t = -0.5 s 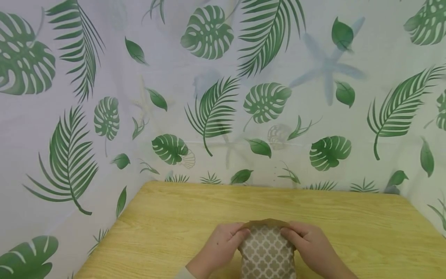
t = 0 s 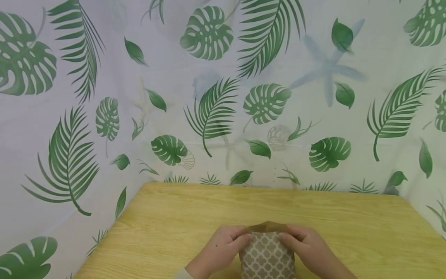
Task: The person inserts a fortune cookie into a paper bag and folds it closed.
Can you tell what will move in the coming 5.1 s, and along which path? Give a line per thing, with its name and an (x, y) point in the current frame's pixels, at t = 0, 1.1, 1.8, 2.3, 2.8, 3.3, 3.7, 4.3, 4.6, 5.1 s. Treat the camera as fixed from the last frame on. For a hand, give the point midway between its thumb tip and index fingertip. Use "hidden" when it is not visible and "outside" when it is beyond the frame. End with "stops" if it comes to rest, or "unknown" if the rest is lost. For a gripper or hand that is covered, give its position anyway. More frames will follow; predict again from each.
patterned brown paper bag: (268, 254) (270, 262) (267, 258) (267, 262) (265, 268) (261, 261) (263, 257) (267, 261) (267, 260) (262, 257)
left hand: (259, 227) (260, 233) (259, 230) (265, 232) (268, 238) (261, 229) (256, 225) (262, 231) (261, 230) (255, 224)
right hand: (278, 225) (284, 232) (281, 230) (272, 231) (268, 237) (276, 232) (281, 228) (274, 235) (276, 234) (282, 229)

